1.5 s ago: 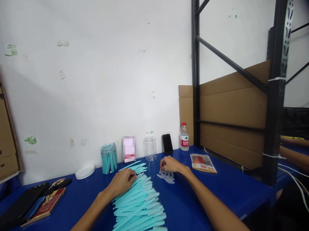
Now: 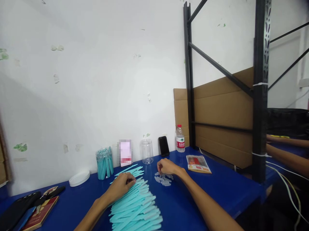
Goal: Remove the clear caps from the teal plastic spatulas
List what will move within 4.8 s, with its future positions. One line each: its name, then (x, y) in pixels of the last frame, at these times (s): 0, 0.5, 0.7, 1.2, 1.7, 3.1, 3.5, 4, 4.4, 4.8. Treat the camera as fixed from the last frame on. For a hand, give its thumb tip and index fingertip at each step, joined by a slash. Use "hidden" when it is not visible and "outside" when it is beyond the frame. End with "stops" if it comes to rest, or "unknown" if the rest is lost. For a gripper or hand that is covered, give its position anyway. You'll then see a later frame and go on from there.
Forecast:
teal plastic spatula: hidden hidden hidden hidden (131, 173) (134, 169) (137, 170) (136, 173) (137, 172) (136, 174)
clear plastic cap: (157, 174) (158, 171) (157, 170) (157, 170) (151, 164) (143, 166) (146, 165) (144, 170) (143, 169) (142, 172)
left hand: (135, 179)/(136, 182) (132, 176)/(134, 178) (125, 177)/(127, 179) (124, 182)/(123, 182) (127, 175)/(127, 177) (130, 175)/(132, 175) (131, 175)/(132, 175) (131, 176)/(133, 178) (132, 175)/(134, 176) (132, 174)/(133, 175)
right hand: (163, 173)/(160, 174) (162, 171)/(160, 171) (161, 171)/(160, 171) (161, 171)/(161, 171) (154, 165)/(155, 165) (149, 167)/(149, 166) (150, 168)/(149, 165) (147, 169)/(146, 167) (145, 169)/(145, 168) (145, 172)/(146, 174)

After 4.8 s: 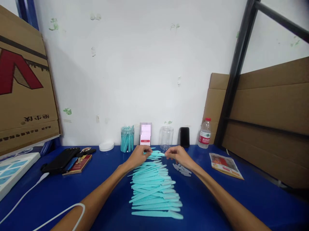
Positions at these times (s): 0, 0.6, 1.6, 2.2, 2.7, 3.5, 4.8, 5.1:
teal plastic spatula: (156, 155) (154, 167) hidden hidden hidden hidden hidden hidden
clear plastic cap: (163, 155) (163, 166) hidden hidden hidden hidden hidden hidden
teal plastic spatula: hidden hidden hidden hidden hidden (151, 146) (152, 156) (153, 160)
clear plastic cap: hidden hidden hidden hidden hidden (173, 156) (162, 155) (159, 159)
left hand: (152, 153)/(153, 155) (142, 147)/(143, 151) (141, 156)/(141, 157) (142, 157)/(141, 158) (141, 156)/(140, 158) (144, 147)/(144, 151) (145, 155)/(144, 160) (148, 158)/(148, 164)
right hand: (166, 156)/(166, 158) (165, 165)/(167, 166) (184, 136)/(191, 147) (178, 149)/(186, 153) (186, 174)/(180, 160) (177, 160)/(175, 159) (166, 156)/(165, 155) (162, 159)/(162, 158)

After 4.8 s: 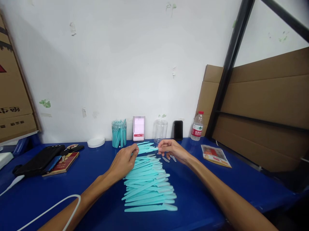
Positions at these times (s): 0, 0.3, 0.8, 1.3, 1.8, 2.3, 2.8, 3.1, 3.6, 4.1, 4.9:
teal plastic spatula: (146, 150) (147, 155) (147, 153) (191, 115) (148, 167) hidden hidden hidden hidden hidden hidden
clear plastic cap: (156, 149) (153, 153) (155, 152) (187, 127) (156, 161) hidden hidden hidden hidden hidden hidden
left hand: (138, 150)/(137, 155) (141, 153)/(141, 158) (141, 149)/(142, 152) (125, 147)/(127, 149) (122, 146)/(125, 149) (124, 154)/(119, 159) (131, 155)/(125, 161) (130, 152)/(124, 159) (136, 151)/(136, 153) (138, 149)/(138, 148) (140, 147)/(139, 144)
right hand: (160, 150)/(159, 149) (156, 153)/(156, 152) (157, 151)/(158, 152) (187, 127)/(186, 129) (158, 160)/(158, 161) (159, 151)/(159, 155) (162, 148)/(162, 152) (166, 143)/(165, 147) (172, 141)/(171, 143) (173, 141)/(172, 144) (177, 141)/(176, 143)

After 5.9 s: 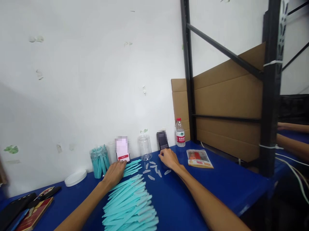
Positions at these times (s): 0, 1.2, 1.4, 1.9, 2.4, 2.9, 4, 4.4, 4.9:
teal plastic spatula: hidden (112, 171) (110, 173) (122, 173) (123, 172) (121, 172) (125, 176) (123, 178) (123, 181)
clear plastic cap: hidden hidden hidden (153, 164) (154, 161) (137, 163) (135, 165) (133, 171) (132, 173)
left hand: (119, 168)/(125, 166) (105, 181)/(103, 188) (105, 181)/(103, 189) (109, 186)/(110, 191) (109, 186)/(109, 191) (107, 186)/(108, 192) (111, 188)/(112, 193) (111, 189)/(112, 195) (111, 190)/(111, 197)
right hand: (161, 154)/(161, 156) (171, 144)/(171, 147) (167, 149)/(167, 151) (154, 164)/(155, 163) (158, 162)/(157, 162) (140, 164)/(141, 164) (139, 163)/(139, 162) (137, 167)/(136, 166) (136, 171)/(137, 171)

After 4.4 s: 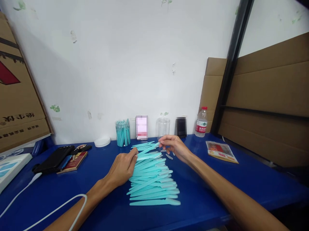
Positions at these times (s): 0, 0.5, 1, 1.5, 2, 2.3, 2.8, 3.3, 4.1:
teal plastic spatula: (147, 150) (147, 152) (145, 150) (151, 143) (150, 156) (149, 159) hidden hidden hidden
clear plastic cap: (157, 145) (156, 147) (155, 146) (160, 140) (158, 151) (158, 154) hidden hidden hidden
teal plastic spatula: hidden hidden hidden hidden (128, 136) (129, 139) (134, 143) (141, 144) (143, 148)
clear plastic cap: hidden hidden hidden hidden hidden hidden (164, 151) (164, 150) (161, 144)
left hand: (137, 156)/(137, 160) (137, 156)/(137, 161) (138, 154)/(139, 153) (135, 153)/(136, 144) (122, 141)/(121, 146) (124, 142)/(122, 147) (129, 145)/(127, 149) (134, 147)/(132, 151) (137, 149)/(134, 154)
right hand: (162, 142)/(160, 142) (160, 146)/(161, 146) (159, 144)/(159, 145) (163, 139)/(163, 140) (163, 149)/(162, 150) (162, 150)/(160, 153) (173, 147)/(173, 148) (170, 154)/(168, 153) (165, 141)/(165, 141)

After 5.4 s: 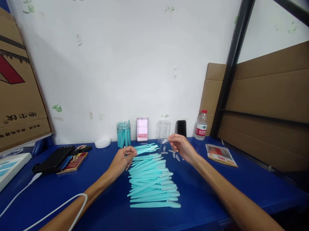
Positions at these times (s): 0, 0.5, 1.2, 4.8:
clear plastic cap: (165, 141) (160, 146) (155, 151) hidden
right hand: (168, 140)/(169, 141) (164, 145)/(165, 145) (158, 151)/(160, 151) unknown

